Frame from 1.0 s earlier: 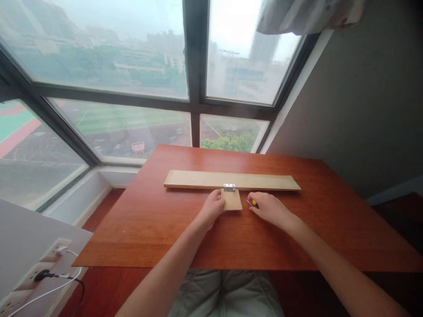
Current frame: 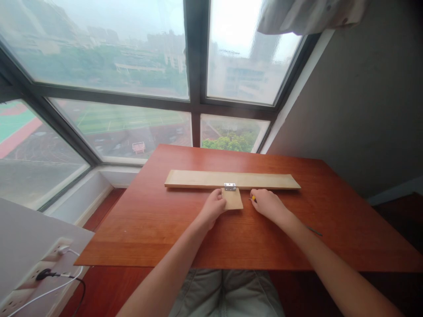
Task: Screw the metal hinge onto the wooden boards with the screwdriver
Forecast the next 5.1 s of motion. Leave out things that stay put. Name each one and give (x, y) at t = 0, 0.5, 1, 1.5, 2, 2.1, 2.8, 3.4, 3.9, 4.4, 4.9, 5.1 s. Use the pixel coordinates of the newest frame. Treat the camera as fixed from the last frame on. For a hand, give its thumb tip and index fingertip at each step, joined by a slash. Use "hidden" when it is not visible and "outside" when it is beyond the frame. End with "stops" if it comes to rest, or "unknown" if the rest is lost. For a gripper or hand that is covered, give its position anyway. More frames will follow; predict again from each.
yellow and black screwdriver: (254, 200) (256, 199) (268, 173) (259, 168) (251, 168) (251, 168) (249, 168) stops
right hand: (253, 199)/(253, 200) (253, 200)/(251, 199) (262, 150)/(260, 144) (263, 144)/(260, 150) (256, 145)/(254, 150) (255, 145)/(253, 151) (251, 148)/(250, 152) (249, 155)/(245, 145) (251, 160)/(247, 150) (249, 156)/(248, 150) stops

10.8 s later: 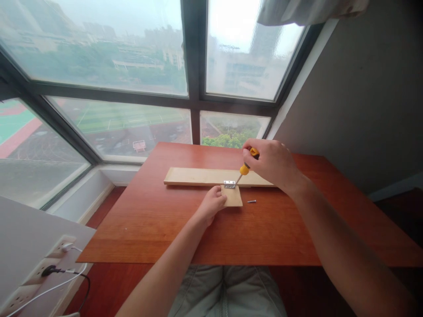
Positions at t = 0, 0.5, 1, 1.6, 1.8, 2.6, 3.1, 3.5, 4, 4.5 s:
right hand: (246, 153)/(245, 154) (248, 155)/(244, 147) (248, 153)/(245, 145) (251, 160)/(242, 146) (246, 153)/(247, 147) (255, 156)/(251, 146) (254, 156)/(253, 148) (253, 155)/(251, 146) (257, 154)/(254, 146) (257, 155)/(254, 146)

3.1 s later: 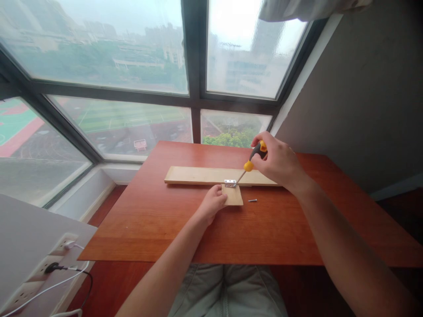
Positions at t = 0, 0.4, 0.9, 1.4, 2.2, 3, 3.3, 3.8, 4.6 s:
yellow and black screwdriver: (251, 163) (251, 163) (253, 164) (253, 163) (254, 159) (284, 194) (284, 192) (290, 198) (241, 180)
right hand: (255, 155)/(254, 146) (255, 154)/(253, 145) (258, 152)/(255, 144) (259, 154)/(255, 144) (262, 146)/(262, 128) (233, 180)/(238, 184) (237, 182)/(234, 183) stops

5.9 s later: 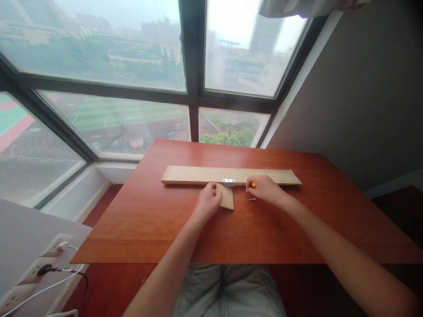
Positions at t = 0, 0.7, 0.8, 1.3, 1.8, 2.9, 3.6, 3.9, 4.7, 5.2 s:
yellow and black screwdriver: (254, 186) (255, 190) (255, 190) (253, 193) (253, 194) (257, 197) (260, 189) (282, 180) (270, 167) (252, 161)
small square wooden board: (225, 197) (226, 197) (226, 197) (226, 197) (226, 198) (225, 197) (222, 200) (218, 205) stops
metal screw: (247, 190) (247, 194) (247, 195) (248, 195) (248, 196) (251, 203) stops
left hand: (223, 195)/(222, 188) (222, 195)/(222, 188) (222, 195)/(222, 188) (220, 194)/(222, 189) (220, 193)/(221, 188) (220, 194)/(222, 188) (215, 197)/(212, 188) (208, 196)/(206, 193) (221, 185)/(218, 172) (225, 188)/(219, 173)
right hand: (250, 190)/(248, 191) (251, 194)/(248, 195) (251, 194)/(248, 196) (253, 196)/(250, 197) (255, 197)/(249, 198) (258, 199)/(254, 204) (259, 190)/(248, 184) (271, 164)/(264, 147) (272, 140)/(266, 135) (257, 134)/(252, 133)

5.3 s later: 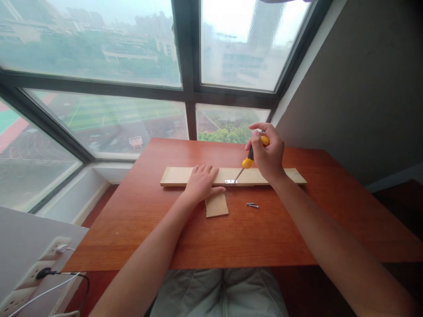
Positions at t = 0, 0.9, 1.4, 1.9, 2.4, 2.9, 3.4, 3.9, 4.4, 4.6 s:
yellow and black screwdriver: (249, 159) (248, 159) (248, 159) (242, 158) (239, 158) (231, 158) (236, 158) (234, 158) (235, 158) (232, 158)
right hand: (254, 131)/(249, 130) (254, 130)/(250, 128) (253, 129)/(249, 128) (248, 127)/(243, 126) (244, 127)/(239, 128) (224, 142)/(230, 138) (231, 141)/(241, 143) (232, 142)/(235, 145) (233, 142)/(239, 144) (232, 148)/(228, 141)

